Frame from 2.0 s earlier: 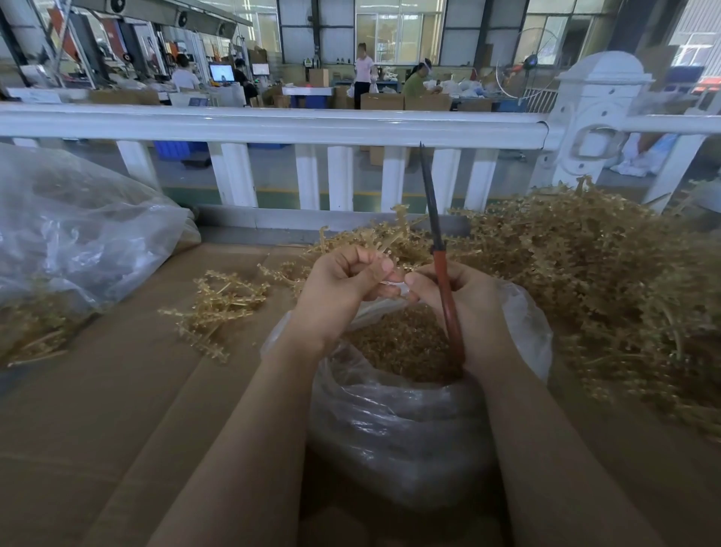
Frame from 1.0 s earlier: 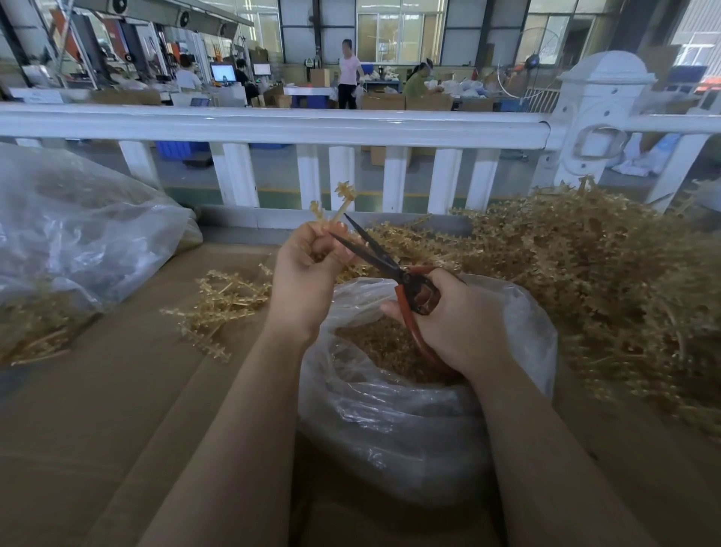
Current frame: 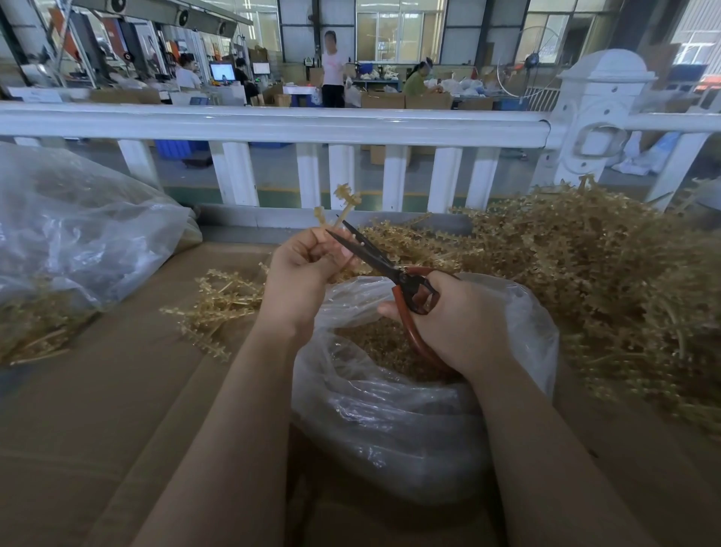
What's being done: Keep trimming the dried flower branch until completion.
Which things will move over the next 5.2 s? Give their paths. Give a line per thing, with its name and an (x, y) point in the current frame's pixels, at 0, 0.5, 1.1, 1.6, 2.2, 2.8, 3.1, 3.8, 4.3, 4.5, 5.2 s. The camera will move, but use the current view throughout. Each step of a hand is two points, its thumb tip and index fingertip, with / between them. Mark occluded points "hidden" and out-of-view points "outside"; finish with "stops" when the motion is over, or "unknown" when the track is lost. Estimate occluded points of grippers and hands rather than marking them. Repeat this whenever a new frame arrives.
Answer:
red-handled scissors: (402, 279) (402, 280) (403, 277) (406, 276) (403, 278) (405, 277) (403, 278) (412, 275) (432, 262) (430, 263) (416, 267)
golden dried flower branch: (340, 218) (354, 222) (365, 229) (374, 235) (377, 236) (379, 240) (377, 240) (342, 219) (403, 274) (400, 270) (377, 247)
left hand: (346, 253)/(352, 245) (355, 258)/(355, 255) (360, 262)/(363, 263) (375, 271)/(379, 268) (362, 258)/(374, 264) (371, 264)/(379, 269) (360, 263)/(374, 271) (340, 241)/(347, 243) (403, 288)/(408, 287) (400, 280)/(403, 288) (368, 254)/(370, 253)
right hand: (378, 302)/(399, 284) (379, 303)/(400, 295) (381, 300)/(408, 298) (381, 299)/(403, 285) (377, 301)/(399, 293) (380, 299)/(407, 290) (380, 303)/(403, 303) (387, 293)/(412, 304) (408, 275)/(413, 275) (405, 277)/(410, 275) (383, 287)/(410, 276)

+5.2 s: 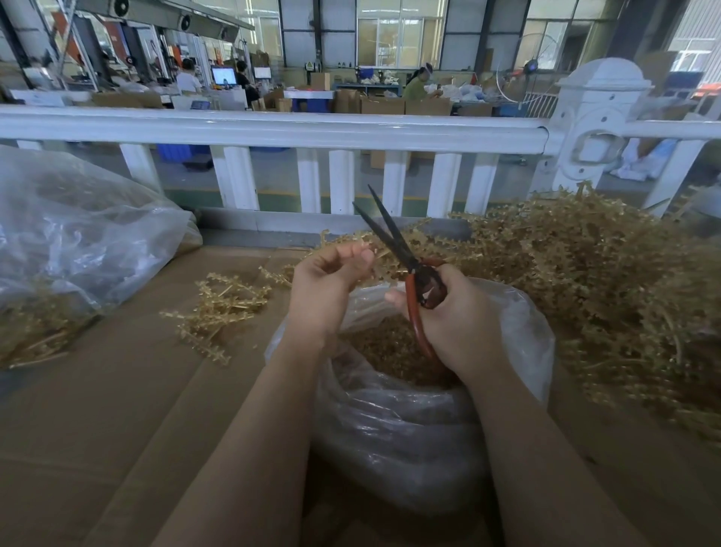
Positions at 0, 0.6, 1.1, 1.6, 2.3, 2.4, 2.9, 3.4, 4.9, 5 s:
golden dried flower branch: (377, 250) (375, 247) (378, 249) (382, 251) (385, 256) (385, 256) (384, 262) (393, 276) (341, 223) (341, 221)
left hand: (368, 257)/(371, 257) (364, 262)/(374, 257) (371, 253)/(379, 255) (374, 258)/(381, 254) (376, 264)/(380, 263) (375, 264)/(380, 264) (375, 263)/(381, 259) (389, 265)/(392, 269) (355, 245)/(366, 241) (354, 248)/(367, 239)
right hand: (383, 290)/(410, 280) (378, 301)/(420, 291) (381, 301)/(427, 302) (383, 297)/(419, 289) (384, 297)/(413, 287) (384, 298)/(413, 288) (381, 293)/(417, 299) (391, 287)/(398, 295) (376, 295)/(404, 286) (377, 299)/(408, 288)

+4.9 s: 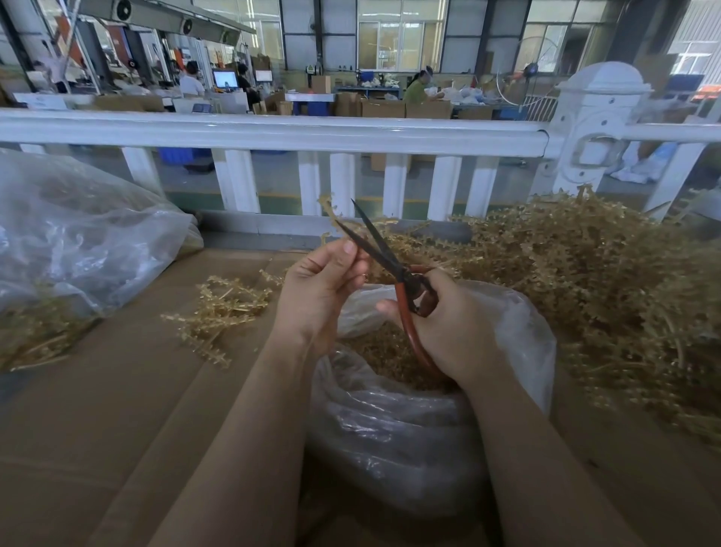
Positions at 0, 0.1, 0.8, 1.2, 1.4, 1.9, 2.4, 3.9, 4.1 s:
golden dried flower branch: (341, 228) (341, 225) (342, 227) (341, 226) (344, 227) (351, 232) (357, 232) (355, 250) (342, 249)
left hand: (355, 249)/(366, 245) (354, 252)/(366, 243) (355, 251)/(364, 247) (355, 250)/(365, 246) (358, 254)/(369, 247) (362, 257)/(371, 252) (364, 257)/(370, 255) (358, 260)/(361, 256) (341, 260)/(345, 258)
right hand: (376, 300)/(403, 290) (377, 303)/(408, 292) (378, 302)/(412, 298) (378, 301)/(414, 304) (378, 302)/(414, 295) (379, 299)/(420, 300) (378, 301)/(416, 303) (389, 298)/(401, 317) (385, 304)/(397, 319)

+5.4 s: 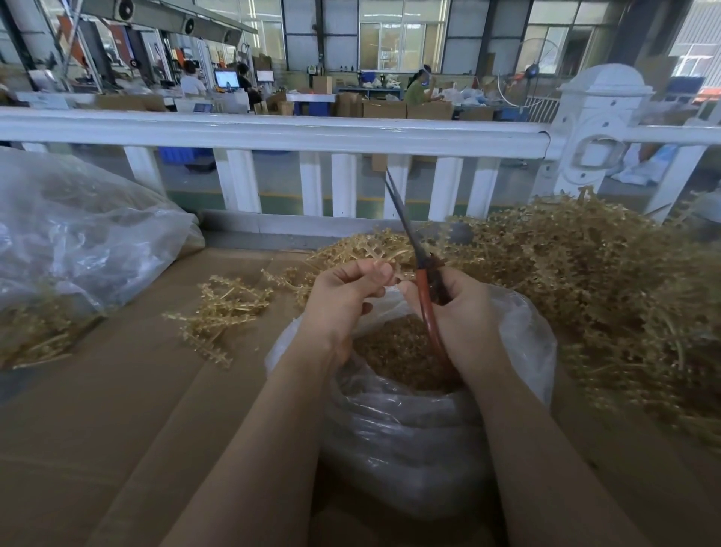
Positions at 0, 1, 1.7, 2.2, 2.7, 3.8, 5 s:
red-handled scissors: (424, 268) (410, 280) (407, 280) (430, 267) (429, 265) (407, 282) (408, 287)
golden dried flower branch: (392, 264) (384, 247) (381, 245) (393, 266) (395, 271) (383, 262) (384, 261)
left hand: (392, 266)/(396, 274) (366, 253)/(373, 265) (358, 250)/(364, 260) (381, 265)/(386, 269) (387, 262)/(390, 269) (363, 262)/(376, 266) (348, 255)/(366, 258)
right hand: (398, 282)/(409, 288) (389, 292)/(429, 311) (383, 299)/(417, 307) (405, 277)/(419, 299) (405, 281)/(415, 291) (385, 301)/(427, 311) (386, 302)/(424, 314)

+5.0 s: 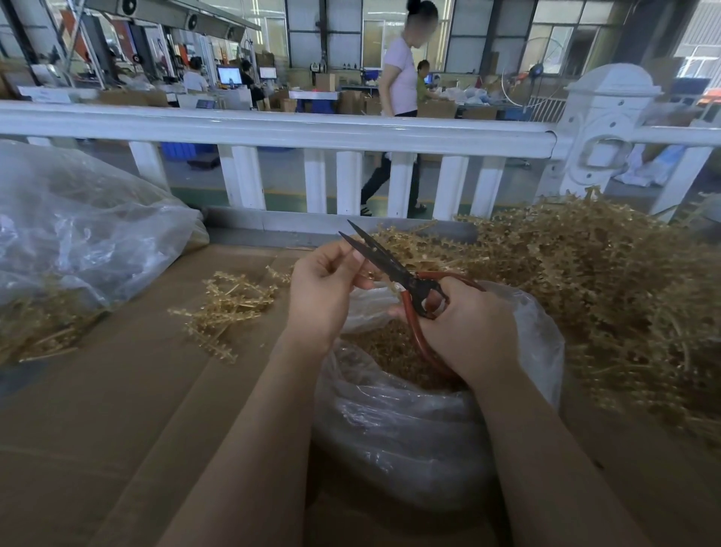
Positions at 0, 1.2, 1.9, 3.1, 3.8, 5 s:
red-handled scissors: (413, 285) (417, 285) (415, 286) (440, 273) (455, 260) (463, 259)
golden dried flower branch: (390, 259) (392, 266) (390, 271) (305, 213) (392, 270) (304, 216)
left hand: (354, 253)/(372, 256) (370, 268)/(382, 268) (366, 270)/(374, 272) (295, 253)/(304, 244) (345, 256)/(358, 252) (253, 241)/(258, 237)
right hand: (391, 300)/(429, 313) (410, 295)/(431, 313) (409, 295)/(433, 316) (418, 292)/(424, 297) (421, 275)/(422, 279) (434, 279)/(430, 277)

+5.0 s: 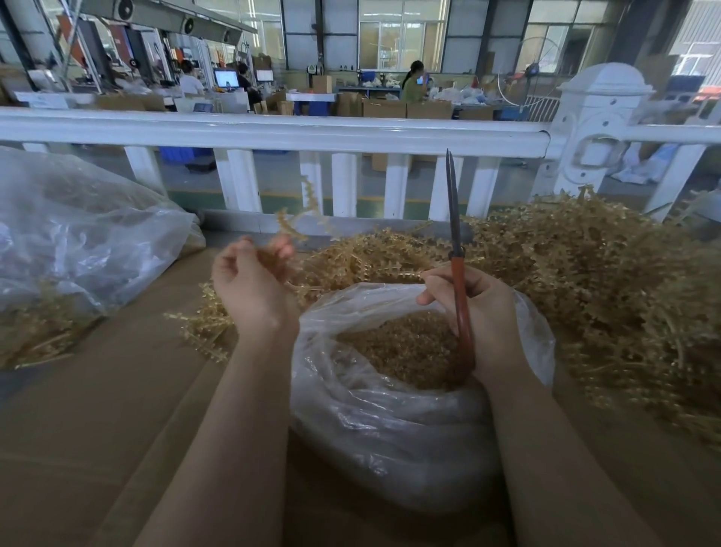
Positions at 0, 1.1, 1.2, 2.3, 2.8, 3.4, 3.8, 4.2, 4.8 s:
red-handled scissors: (457, 259) (428, 270) (427, 270) (457, 260) (457, 257) (470, 252) (472, 251) (478, 249) (463, 254)
golden dried flower branch: (297, 219) (238, 283) stops
golden dried flower branch: hidden hidden hidden (384, 248) (408, 284) (419, 262) (422, 269) (420, 271) (418, 277)
left hand: (248, 244)/(253, 240) (336, 291)/(345, 243) (335, 294)/(346, 252) (354, 239)/(359, 247) (379, 265)/(388, 276) (388, 272)/(382, 256) (424, 283)/(427, 298) (411, 272)/(418, 284) (412, 274)/(417, 282)
right hand: (429, 280)/(425, 277) (406, 289)/(410, 288) (405, 289)/(410, 289) (429, 266)/(423, 294) (425, 272)/(424, 290) (432, 269)/(440, 280) (430, 266)/(438, 284) (440, 265)/(429, 275) (421, 279)/(425, 273)

